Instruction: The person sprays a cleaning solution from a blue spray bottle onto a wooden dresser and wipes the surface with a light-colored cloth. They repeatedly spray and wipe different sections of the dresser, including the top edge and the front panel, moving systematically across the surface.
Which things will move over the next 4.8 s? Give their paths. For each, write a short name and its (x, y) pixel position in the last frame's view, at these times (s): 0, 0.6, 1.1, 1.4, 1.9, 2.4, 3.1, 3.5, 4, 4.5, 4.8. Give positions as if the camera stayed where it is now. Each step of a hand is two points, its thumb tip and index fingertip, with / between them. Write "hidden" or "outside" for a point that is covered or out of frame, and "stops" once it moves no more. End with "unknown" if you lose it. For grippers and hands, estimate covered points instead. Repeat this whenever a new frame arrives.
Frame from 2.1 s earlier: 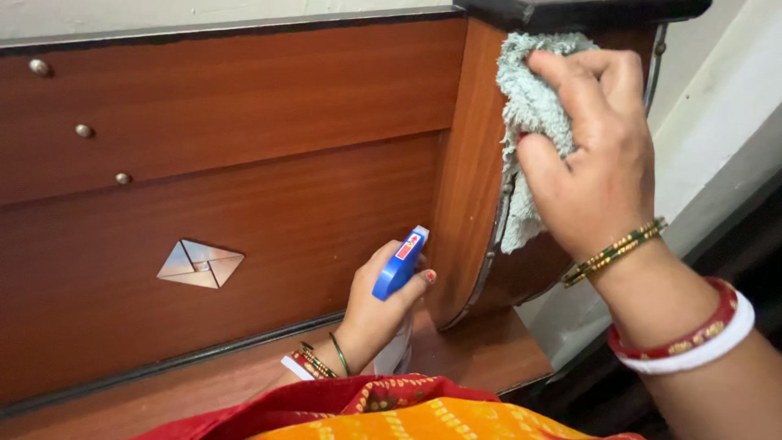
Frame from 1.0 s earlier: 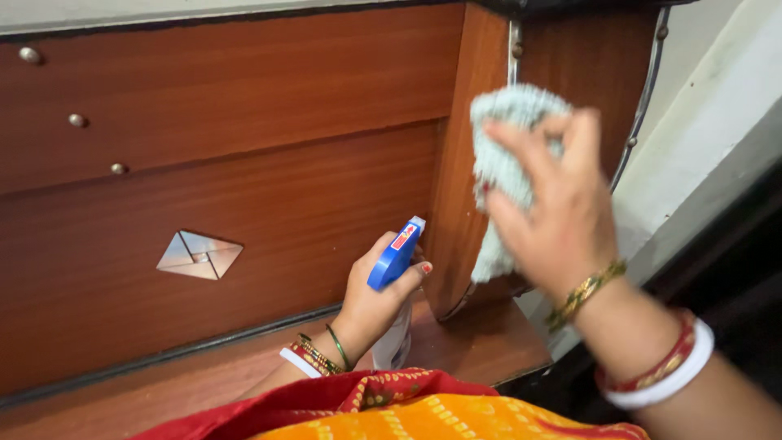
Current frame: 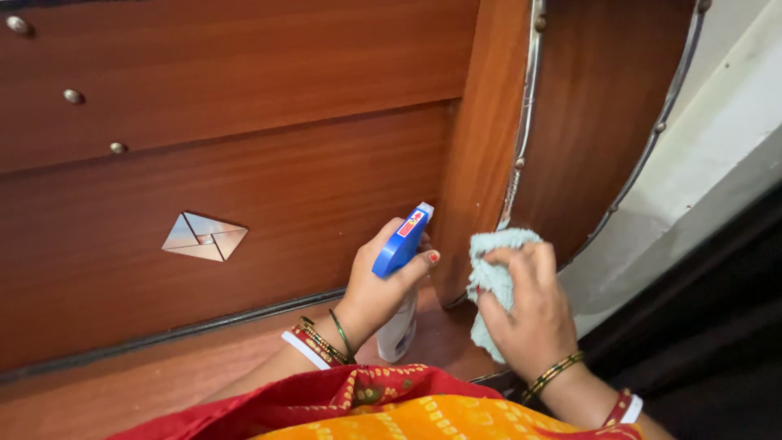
light blue cloth: (492, 281) (451, 338) (440, 341) (464, 335) (434, 339) (448, 339) (523, 129) (525, 133) (648, 87) (550, 130) (546, 128)
spray bottle with blue trigger head: (398, 281) (398, 282) (397, 282) (397, 281) (395, 279) (397, 281) (398, 280) (400, 278) (398, 276) (398, 274) (406, 251)
left hand: (433, 256)/(425, 243) (432, 256)/(421, 240) (432, 258)/(420, 242) (431, 258)/(421, 245) (431, 255)/(421, 240) (433, 257)/(420, 242) (432, 257)/(423, 245) (435, 255)/(424, 243) (433, 255)/(424, 243) (434, 253)/(427, 241) (450, 208)/(437, 199)
right hand: (486, 292)/(491, 258) (455, 316)/(462, 298) (449, 313)/(442, 309) (477, 302)/(459, 297) (448, 308)/(439, 305) (461, 303)/(450, 305) (529, 98)/(548, 52) (540, 121)/(546, 69) (706, 73)/(692, 33) (571, 123)/(574, 69) (567, 123)/(569, 79)

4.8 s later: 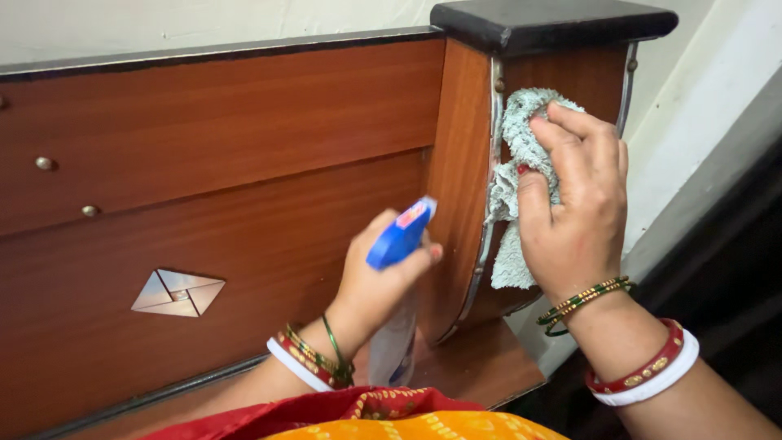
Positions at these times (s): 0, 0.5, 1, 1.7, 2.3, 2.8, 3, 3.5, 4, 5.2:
light blue cloth: (519, 177) (502, 179) (520, 196) (415, 298) (346, 268) (351, 290) (356, 295) (361, 309) (372, 289) (439, 241)
spray bottle with blue trigger head: (395, 293) (402, 260) (366, 303) (379, 355) (373, 336) (380, 343) (380, 348) (417, 336) (428, 318) (507, 343)
left hand: (435, 250)/(422, 242) (442, 191)/(431, 193) (396, 247)/(392, 243) (421, 334)/(392, 299) (400, 329)/(357, 284) (357, 347)/(359, 304) (347, 316)/(334, 297) (354, 261)/(352, 262) (353, 244)/(362, 251) (447, 222)/(429, 197)
right hand: (538, 173)/(537, 135) (525, 190)/(509, 139) (431, 220)/(434, 217) (417, 274)/(408, 256) (387, 321)/(376, 268) (372, 354)/(381, 291) (365, 356)/(384, 287) (405, 334)/(410, 293) (421, 297)/(421, 259) (482, 315)/(500, 298)

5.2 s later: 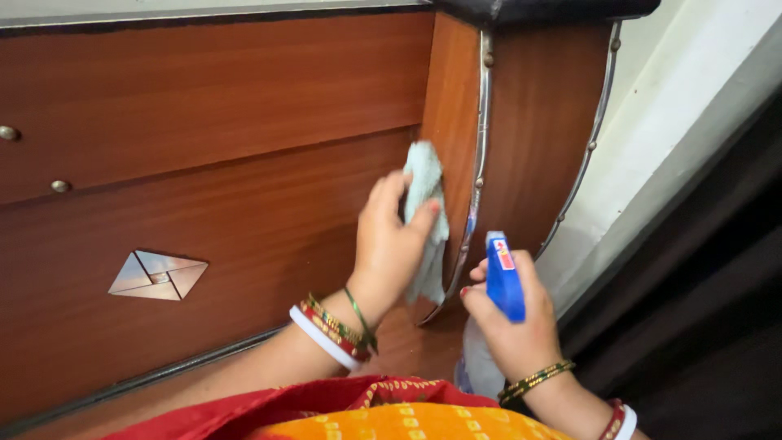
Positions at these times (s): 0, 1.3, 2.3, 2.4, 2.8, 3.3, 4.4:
light blue cloth: (426, 220) (460, 92) (438, 208) (450, 198) (438, 280) (438, 206) (415, 343)
spray bottle with blue trigger head: (494, 318) (509, 313) (511, 313) (510, 312) (510, 311) stops
left hand: (434, 200)/(415, 176) (451, 111)/(459, 57) (432, 176)/(430, 133) (442, 193)/(445, 143) (430, 268)/(422, 227) (428, 163)/(419, 133) (405, 315)/(409, 303)
right hand: (469, 292)/(486, 274) (486, 284)/(503, 263) (487, 283)/(505, 265) (486, 281)/(504, 263) (487, 281)/(504, 262) (488, 283)/(505, 263) (493, 278)/(509, 260)

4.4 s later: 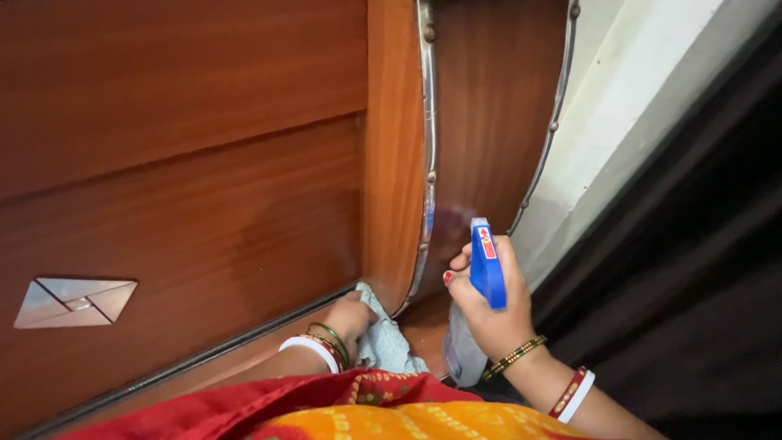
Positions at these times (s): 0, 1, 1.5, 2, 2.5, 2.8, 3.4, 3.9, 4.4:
light blue cloth: (385, 340) (379, 214) (382, 304) (386, 336) (404, 347) (417, 309) (371, 107) (374, 183) (377, 240)
left hand: (372, 312)/(376, 298) (364, 174)/(371, 143) (370, 273)/(370, 236) (371, 307)/(375, 289) (391, 323)/(394, 311) (406, 281)/(402, 258) (355, 81)/outside (381, 245)/(401, 180) (373, 290)/(383, 224)

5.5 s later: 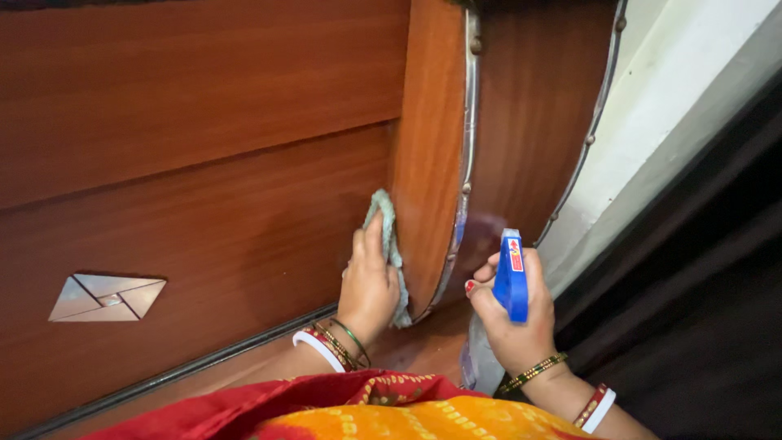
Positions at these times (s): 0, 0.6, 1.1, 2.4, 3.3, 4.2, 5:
light blue cloth: (391, 254) (393, 338) (415, 347) (407, 187) (7, 178) (188, 167) (396, 42)
spray bottle with blue trigger head: (497, 318) (501, 318) (501, 319) (497, 323) (456, 305) (435, 268) (461, 281)
left hand: (386, 268)/(376, 210) (387, 324)/(372, 282) (418, 316)/(415, 305) (416, 207)/(395, 112) outside (141, 148)/(94, 50) (360, 89)/outside
right hand: (472, 286)/(493, 265) (476, 287)/(496, 266) (475, 286)/(497, 266) (472, 289)/(496, 269) (416, 263)/(427, 217) (401, 189)/(412, 186) (420, 215)/(438, 189)

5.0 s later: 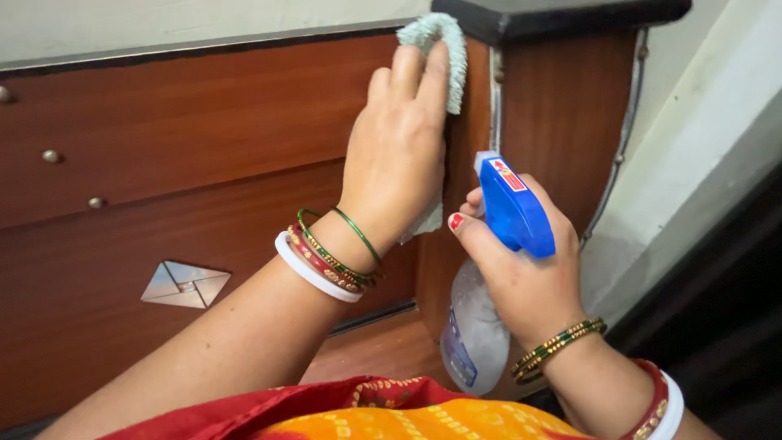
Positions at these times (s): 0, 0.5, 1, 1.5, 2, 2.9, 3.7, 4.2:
light blue cloth: (445, 98) (316, 137) (160, 182) (431, 53) (421, 46) (94, 106) (210, 89) (271, 80)
spray bottle with blue trigger head: (492, 276) (497, 278) (481, 257) (480, 260) (486, 261) (480, 258) stops
left hand: (417, 131)/(437, 43) (285, 147)/(289, 57) (125, 150)/(107, 89) (416, 74)/(422, 38) (397, 69)/(407, 35) (61, 134)/(78, 100) unknown
right hand: (460, 222)/(475, 203) (465, 222)/(478, 205) (450, 205)/(466, 179) (447, 223)/(452, 192) (447, 220)/(455, 188) (450, 202)/(459, 172) (445, 209)/(453, 170) (446, 211)/(454, 182)

